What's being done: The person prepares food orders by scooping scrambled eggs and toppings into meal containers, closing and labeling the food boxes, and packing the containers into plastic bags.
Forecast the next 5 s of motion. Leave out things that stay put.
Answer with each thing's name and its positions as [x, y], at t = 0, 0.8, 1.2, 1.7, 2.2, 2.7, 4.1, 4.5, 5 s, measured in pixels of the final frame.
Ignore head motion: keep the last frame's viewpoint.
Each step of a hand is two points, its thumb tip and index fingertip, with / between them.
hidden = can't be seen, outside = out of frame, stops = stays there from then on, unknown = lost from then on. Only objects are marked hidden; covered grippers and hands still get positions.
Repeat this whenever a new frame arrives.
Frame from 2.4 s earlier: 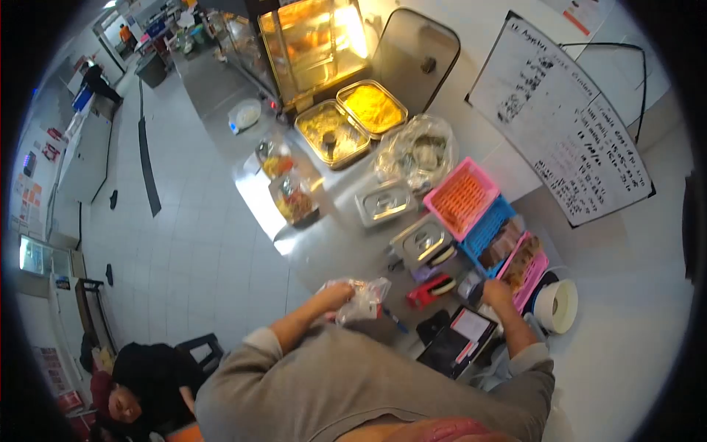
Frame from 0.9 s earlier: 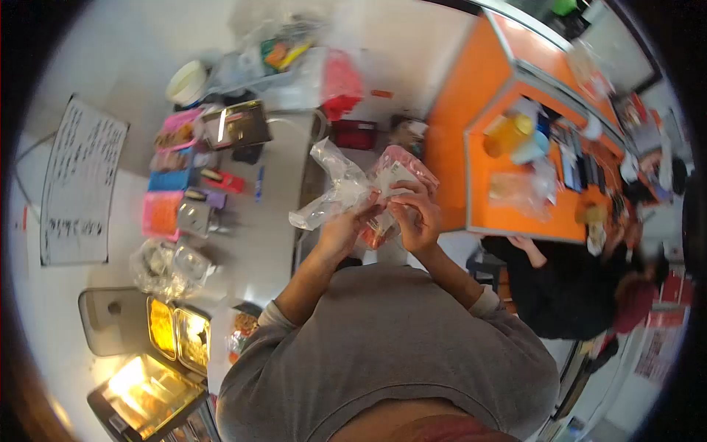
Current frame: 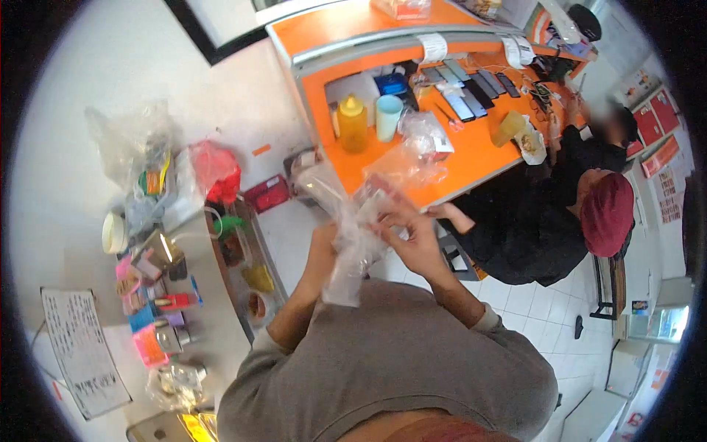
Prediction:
red food box in a clear plastic bag: [373, 215] [361, 198] [374, 186] stops
long printed receipt with QR code: [432, 46] [432, 46] [432, 46] [448, 72] [229, 247] [169, 302] [197, 324] [204, 331] [197, 334]
left hand: [365, 245]/[367, 233] [354, 184]/[362, 169] [377, 184]/[370, 176] [342, 197]/[318, 181] [207, 235]/[219, 226] [155, 301]/[160, 290] [182, 325]/[186, 320] [187, 329]/[192, 324] [190, 339]/[197, 333]
right hand: [379, 230]/[383, 225] [424, 160]/[419, 156] [438, 121]/[440, 108] [464, 63]/[462, 64] [243, 248]/[241, 244] [183, 299]/[181, 298] [173, 307]/[176, 307] [167, 325]/[168, 324] [162, 309]/[163, 303]

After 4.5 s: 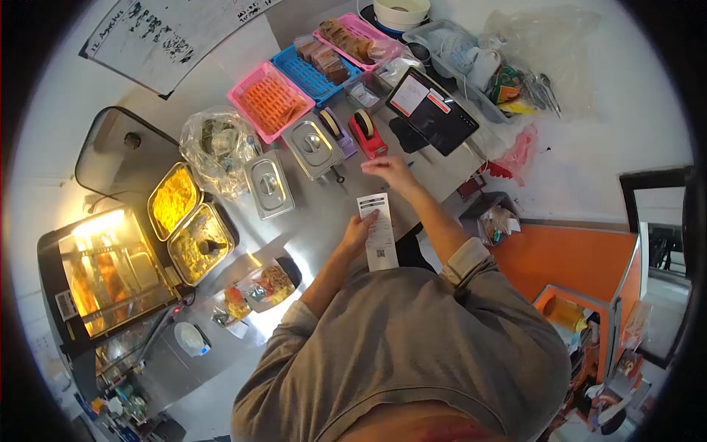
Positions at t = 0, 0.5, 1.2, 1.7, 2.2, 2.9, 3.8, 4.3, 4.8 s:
red food box in a clear plastic bag: [527, 345] [527, 345] [527, 345] [527, 345] [527, 345] [531, 344] [557, 387] [625, 375] [625, 399]
long printed receipt with QR code: [378, 231] [364, 216] [347, 174] [512, 293] [521, 335] [524, 334] [552, 387] [619, 369] [642, 352]
left hand: [376, 210]/[383, 213] [362, 218]/[370, 218] [344, 176]/[353, 167] [519, 277]/[521, 280] [544, 321]/[541, 322] [544, 328]/[539, 331] [584, 361]/[586, 359] [617, 327]/[621, 326] [615, 329]/[615, 323]
right hand: [367, 173]/[364, 169] [373, 144]/[378, 139] [409, 159]/[408, 164] [506, 327]/[502, 327] [506, 355]/[502, 352] [501, 352]/[500, 354] [544, 407]/[544, 400] [614, 382]/[609, 384] [638, 328]/[641, 331]

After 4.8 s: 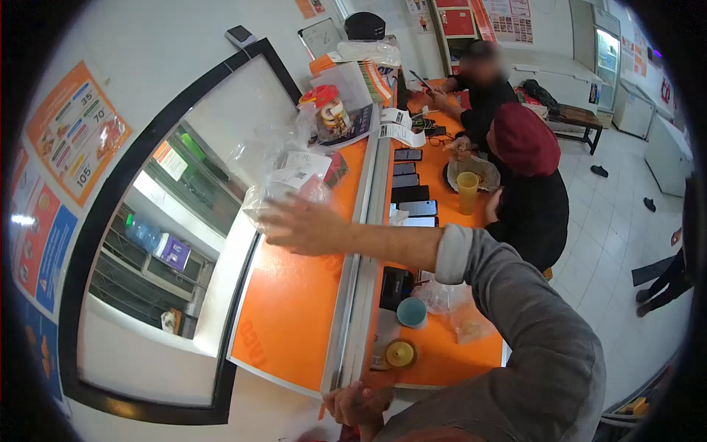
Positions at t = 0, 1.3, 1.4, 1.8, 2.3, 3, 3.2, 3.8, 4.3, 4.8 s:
left hand: [365, 388]/[356, 387] [440, 426]/[428, 423] [470, 439]/[456, 434] outside unknown
right hand: [291, 243]/[285, 225] [599, 280]/[609, 222] [633, 196]/[640, 163] unknown

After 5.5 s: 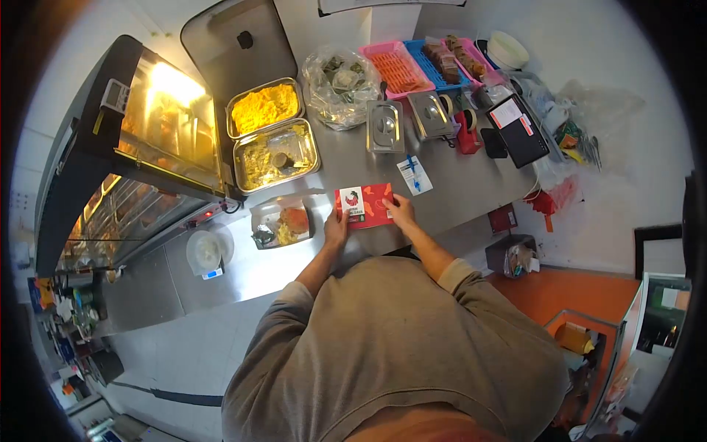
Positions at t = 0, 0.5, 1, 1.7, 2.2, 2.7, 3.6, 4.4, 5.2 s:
red cardboard meal box: [365, 206] [369, 208] [368, 212] [372, 221] [390, 224] [460, 214] [469, 191] [445, 192] [471, 178]
left hand: [348, 211]/[338, 201] [340, 208]/[341, 210] [344, 219]/[334, 203] [387, 238]/[402, 212] [402, 241]/[417, 215] [449, 233]/[463, 215] [473, 217]/[472, 193] [459, 212]/[447, 191] [366, 189]/[341, 181]
right hand: [386, 197]/[387, 198] [399, 193]/[392, 197] [393, 208]/[394, 197] [392, 246]/[386, 232] [408, 243]/[412, 234] [501, 168]/[497, 166] [478, 151]/[478, 152] [466, 185]/[468, 189] [479, 169]/[477, 166]

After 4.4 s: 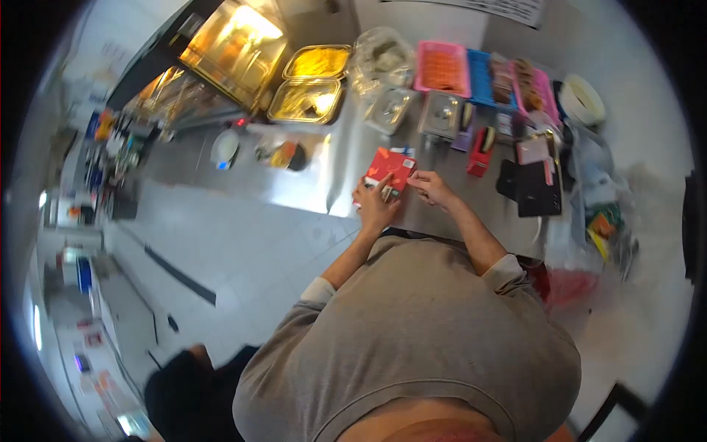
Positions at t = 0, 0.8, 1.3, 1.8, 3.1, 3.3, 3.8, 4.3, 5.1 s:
red cardboard meal box: [388, 175] [462, 198] [452, 190] [452, 190] [452, 190] [452, 190] [452, 190] [452, 190] [438, 179]
red cardboard meal box: [282, 154] [282, 154] [286, 153] [290, 165] [306, 170] [308, 172] [316, 179] [344, 185] [380, 180]
left hand: [397, 203]/[391, 176] [316, 138]/[304, 126] [270, 149]/[268, 151] [265, 176]/[267, 180] [289, 182]/[305, 160] [284, 186]/[303, 165] [294, 193]/[310, 182] [324, 199]/[341, 183] [375, 208]/[380, 177]
right hand: [414, 180]/[417, 186] [474, 193]/[477, 192] [291, 149]/[297, 142] [297, 148]/[302, 141] [310, 178]/[306, 160] [312, 188]/[308, 173] [311, 202]/[315, 188] [373, 254]/[383, 256] [441, 184]/[467, 181]

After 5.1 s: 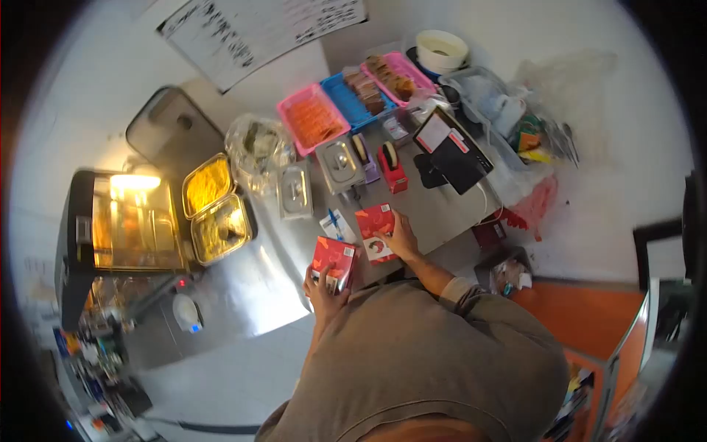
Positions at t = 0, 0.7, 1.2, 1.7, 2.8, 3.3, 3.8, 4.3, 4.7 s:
small white order slip: [338, 227] [338, 227] [338, 227] [338, 227] [376, 233] [389, 230] [439, 228] hidden hidden
red cardboard meal box: [379, 232] [381, 248] [381, 248] [381, 248] [381, 248] hidden hidden hidden hidden
red cardboard meal box: [333, 264] [346, 238] [357, 224] [376, 231] [378, 229] [378, 229] [378, 229] hidden hidden
left hand: [347, 289]/[332, 265] [360, 265]/[342, 238] [371, 246]/[350, 219] [325, 243]/[312, 240] [367, 237]/[361, 228] [384, 237]/[368, 216] [516, 237]/[524, 202] [527, 229]/[528, 204] [524, 206]/[530, 188]
right hand: [381, 226]/[399, 206] [412, 189]/[413, 188] [381, 234]/[387, 233] [389, 222]/[392, 214] [382, 203]/[382, 207] [401, 236]/[407, 231] [540, 203]/[540, 201] [529, 189]/[527, 189] [527, 206]/[524, 208]

